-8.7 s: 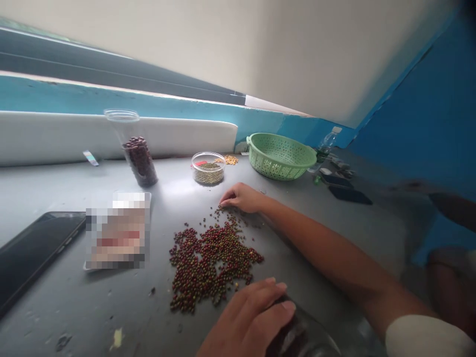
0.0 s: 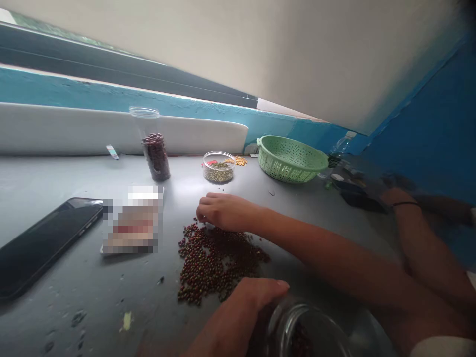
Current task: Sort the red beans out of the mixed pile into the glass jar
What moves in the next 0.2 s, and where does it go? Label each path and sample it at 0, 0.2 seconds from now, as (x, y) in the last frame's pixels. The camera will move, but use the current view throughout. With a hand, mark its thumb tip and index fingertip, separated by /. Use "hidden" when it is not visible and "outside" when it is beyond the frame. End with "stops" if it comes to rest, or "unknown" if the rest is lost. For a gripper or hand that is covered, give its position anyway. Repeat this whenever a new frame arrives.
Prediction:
left hand: (279, 353)/(282, 285) outside/(280, 286)
right hand: (202, 218)/(203, 220) (215, 216)/(212, 218)

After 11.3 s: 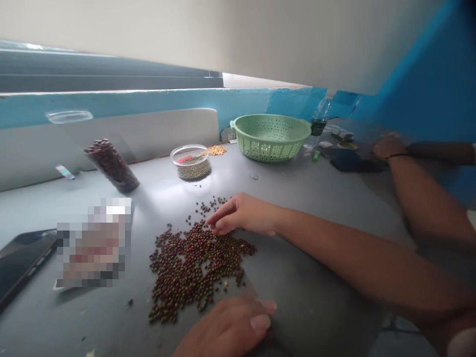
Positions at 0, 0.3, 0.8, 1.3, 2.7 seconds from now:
right hand: (216, 229)/(206, 225) (219, 235)/(204, 226) (214, 232)/(206, 227) (213, 232)/(207, 227) (209, 206)/(213, 208)

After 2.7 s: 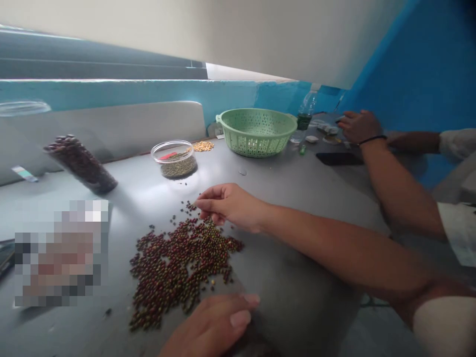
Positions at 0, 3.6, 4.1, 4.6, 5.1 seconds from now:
glass jar of red beans: hidden hidden hidden (259, 317) (267, 330)
right hand: (193, 205)/(198, 207) (196, 205)/(210, 200) (203, 272)/(209, 265) (210, 221)/(207, 219) (193, 239)/(195, 238)

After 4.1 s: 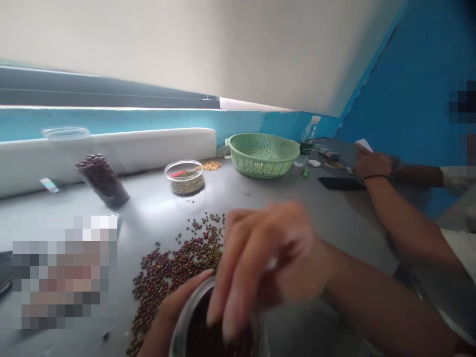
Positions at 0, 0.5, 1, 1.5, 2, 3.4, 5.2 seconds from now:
right hand: (217, 298)/(221, 292) (215, 244)/(212, 242) (197, 262)/(198, 261) (213, 247)/(207, 252) (207, 251)/(208, 258) (201, 257)/(203, 263) (207, 243)/(203, 235)

